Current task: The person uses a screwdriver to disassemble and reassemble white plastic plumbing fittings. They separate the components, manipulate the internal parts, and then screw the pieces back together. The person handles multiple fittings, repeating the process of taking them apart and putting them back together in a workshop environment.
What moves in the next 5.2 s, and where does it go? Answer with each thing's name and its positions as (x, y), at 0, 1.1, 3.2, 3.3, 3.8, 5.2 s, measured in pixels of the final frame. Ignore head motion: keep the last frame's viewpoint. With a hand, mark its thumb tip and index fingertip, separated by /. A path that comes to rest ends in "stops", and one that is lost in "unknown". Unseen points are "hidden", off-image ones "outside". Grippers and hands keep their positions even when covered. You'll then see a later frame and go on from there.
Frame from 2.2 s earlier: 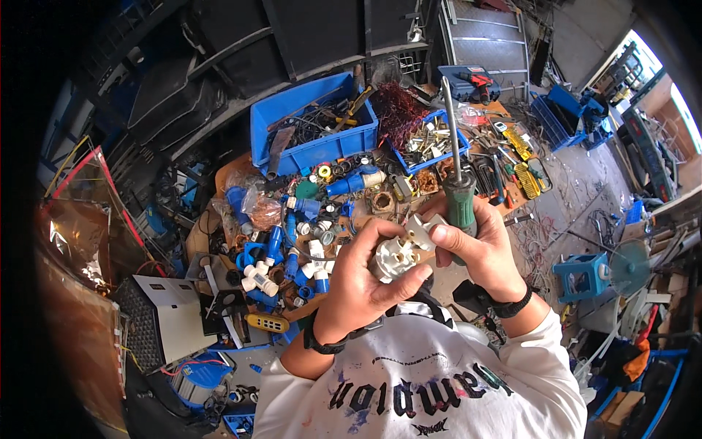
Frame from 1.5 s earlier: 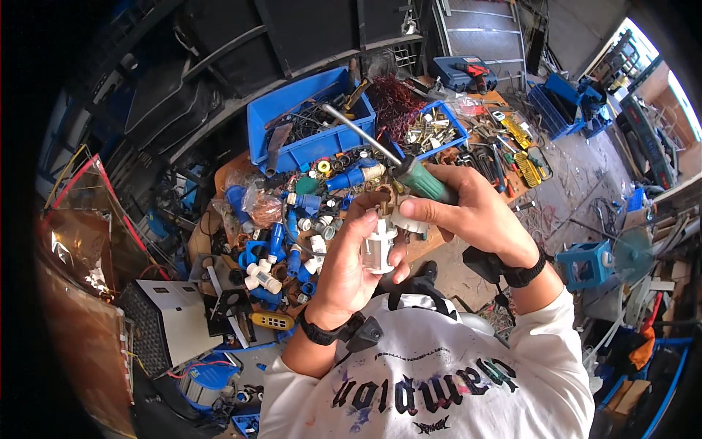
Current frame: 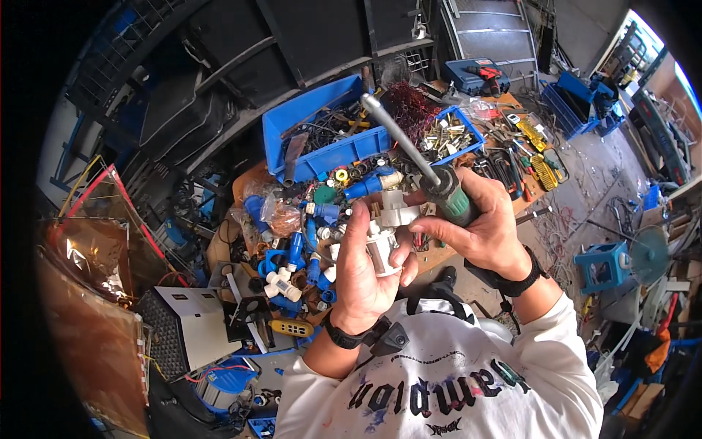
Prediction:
green-handled screwdriver: (434, 180) (438, 242) (523, 251) (528, 248) (517, 241) (522, 238)
white plastic fitting body: (382, 251) (387, 253) (479, 210) (482, 206) (482, 208) (490, 202)
white plastic fitting cap: (397, 209) (412, 224) (472, 174) (475, 173) (473, 175) (481, 169)
left hand: (346, 204)/(392, 199) (354, 201)/(396, 208) (447, 170)/(454, 159) (450, 167)/(456, 157) (449, 173)/(451, 159) (461, 169)/(460, 156)
right hand: (417, 230)/(424, 194) (440, 248)/(439, 221) (547, 271)/(522, 271) (553, 261)/(527, 270) (535, 263)/(531, 234) (541, 271)/(537, 241)

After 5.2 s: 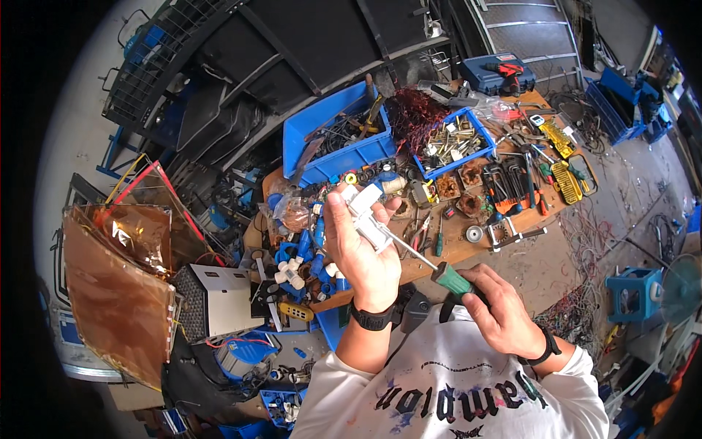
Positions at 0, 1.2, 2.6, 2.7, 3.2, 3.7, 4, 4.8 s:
green-handled screwdriver: (438, 270) (438, 273) (332, 268) (335, 266) (332, 262) (329, 265) (333, 271) (333, 271)
white plastic fitting body: (373, 232) (375, 242) (284, 231) (283, 228) (273, 230) (274, 231) (280, 233) (282, 233)
white plastic fitting cap: (364, 199) (366, 213) (280, 207) (280, 203) (270, 205) (271, 205) (278, 207) (280, 206)
left hand: (328, 203)/(344, 187) (335, 212)/(351, 201) (262, 205)/(274, 199) (262, 202)/(274, 195) (252, 203)/(264, 196) (251, 205)/(264, 198) (258, 204)/(271, 198) (259, 206)/(271, 198)
right hand: (456, 311)/(461, 276) (463, 296)/(458, 280) (336, 294)/(343, 272) (339, 294)/(347, 272) (341, 291)/(342, 262) (340, 298)/(336, 264) (335, 305)/(346, 279) (342, 304)/(347, 279)

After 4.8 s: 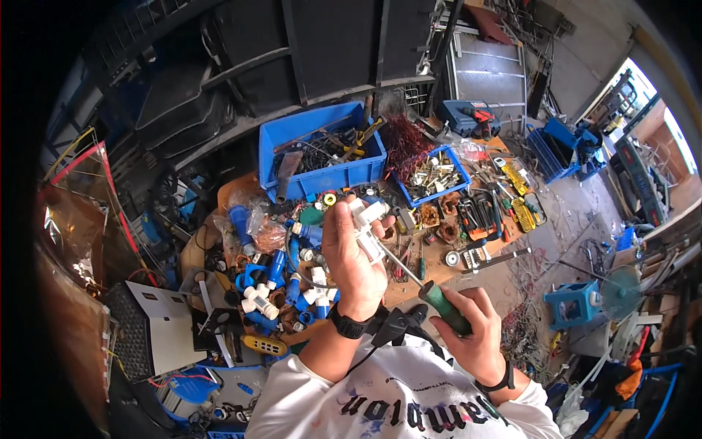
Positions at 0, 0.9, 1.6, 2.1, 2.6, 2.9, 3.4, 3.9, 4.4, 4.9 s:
green-handled screwdriver: (423, 288) (425, 294) (425, 294) (425, 304) (428, 296) (436, 298) (453, 294) (504, 267) (518, 249) (530, 247)
white plastic fitting body: (370, 246) (373, 253) (372, 252) (373, 258) (372, 251) (381, 252) (408, 254) (467, 231) (485, 224) (504, 216)
white plastic fitting cap: (371, 212) (372, 220) (372, 219) (372, 225) (370, 218) (380, 220) (406, 222) (462, 202) (476, 198) (496, 187)
left hand: (335, 208)/(353, 201) (339, 215)/(357, 207) (338, 215)/(355, 208) (337, 218)/(357, 212) (333, 214)/(354, 204) (345, 215)/(364, 205) (375, 217)/(390, 207) (442, 200)/(442, 189) (466, 198)/(455, 186) (486, 187)/(478, 174)
right hand: (437, 320)/(447, 293) (446, 323)/(445, 304) (440, 327)/(451, 302) (452, 338)/(440, 316) (444, 335)/(450, 300) (454, 336)/(457, 300) (476, 320)/(466, 306) (531, 282)/(514, 276) (534, 270)/(532, 242) (556, 254)/(538, 262)

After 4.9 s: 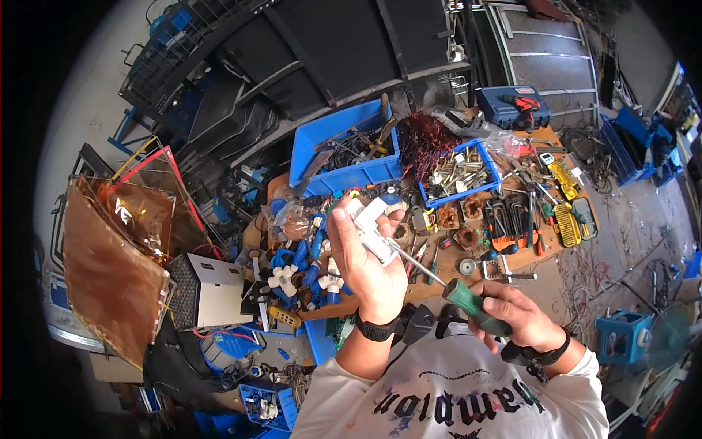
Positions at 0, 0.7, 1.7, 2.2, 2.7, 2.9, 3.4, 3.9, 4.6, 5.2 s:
green-handled screwdriver: (448, 286) (460, 282) (468, 285) (466, 299) (480, 300) (483, 267) (455, 246) (459, 233) (454, 236) (452, 234)
white plastic fitting body: (378, 246) (389, 242) (391, 255) (394, 263) (395, 268) (420, 273) (433, 274) (436, 267) (433, 267) (431, 262)
white plastic fitting cap: (370, 212) (381, 207) (384, 221) (387, 229) (387, 234) (419, 241) (433, 246) (437, 233) (431, 232) (433, 223)
left hand: (331, 215)/(349, 198) (339, 209)/(362, 196) (340, 225)/(363, 207) (344, 231)/(364, 214) (346, 236)/(369, 218) (379, 237)/(401, 225) (402, 243)/(414, 231) (407, 237)/(417, 223) (399, 237)/(406, 211) (400, 239)/(408, 210)
right hand: (482, 307)/(464, 308) (500, 302)/(478, 296) (491, 316)/(497, 288) (479, 334)/(483, 292) (488, 321)/(492, 309) (466, 296)/(473, 288) (445, 276)/(450, 270) (448, 272)/(450, 259) (446, 273)/(445, 269) (444, 270)/(442, 266)

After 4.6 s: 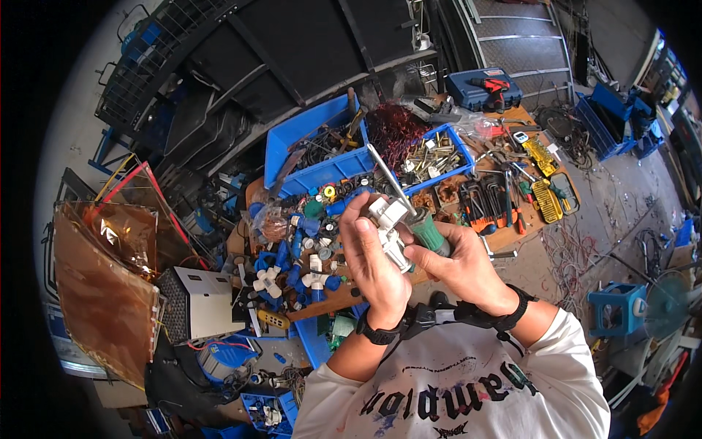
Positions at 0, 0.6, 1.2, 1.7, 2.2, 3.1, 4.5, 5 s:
green-handled screwdriver: (415, 215) (413, 214) (356, 246) (320, 257) (328, 257) (295, 255) (416, 187) (352, 259)
white plastic fitting body: (395, 248) (391, 243) (346, 273) (308, 278) (299, 276) (281, 277) (277, 281) (275, 268)
left hand: (356, 221)/(363, 195) (356, 222)/(364, 194) (322, 268)/(341, 255) (310, 282)/(309, 267) (300, 286)/(304, 264) (298, 289)/(288, 263) (285, 291)/(281, 268) (288, 284)/(276, 255)
right hand: (410, 253)/(411, 250) (408, 250)/(407, 247) (360, 272)/(359, 267) (317, 279)/(326, 275) (319, 284)/(327, 279) (285, 280)/(291, 267) (396, 200)/(399, 198) (335, 286)/(341, 277)

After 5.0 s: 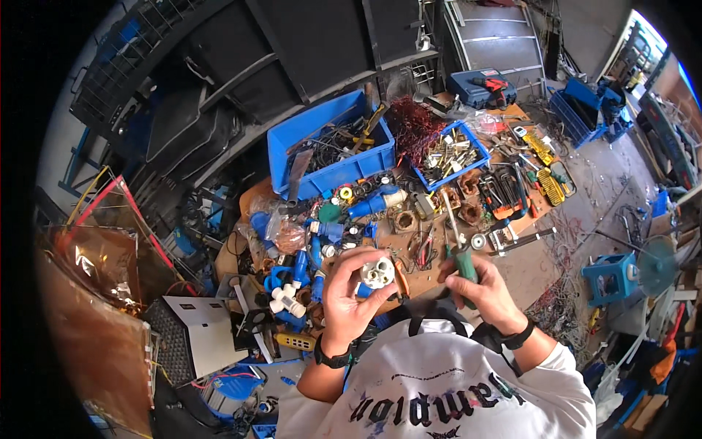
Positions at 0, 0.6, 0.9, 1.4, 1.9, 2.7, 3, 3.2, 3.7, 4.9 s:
green-handled screwdriver: (460, 246) (459, 234) (433, 259) (480, 217) (517, 227) (608, 237) (606, 239) (605, 240) (607, 243) (573, 225)
white plastic fitting body: (377, 273) (424, 269) (408, 283) (451, 253) (504, 257) (610, 229) (607, 232) (606, 232) (607, 236) (563, 238)
brass pins: hidden (399, 277) (386, 289) (389, 285) (391, 255) (438, 163) (434, 160) (435, 161) (445, 166) hidden
left hand: (397, 288)/(378, 256) (364, 279)/(400, 251) (366, 268)/(404, 257) (378, 278)/(399, 251) (387, 246)/(395, 238) (446, 175)/(439, 171) (439, 177)/(431, 170) (439, 170)/(433, 171) (437, 157)/(436, 153) (432, 225)/(431, 219)
right hand: (449, 278)/(444, 269) (425, 280)/(434, 258) (415, 296)/(426, 265) (468, 243)/(456, 234) (520, 251)/(497, 248) (615, 227)/(606, 224) (612, 228)/(603, 229) (611, 228)/(602, 229) (613, 232)/(604, 232) (573, 237)/(560, 240)

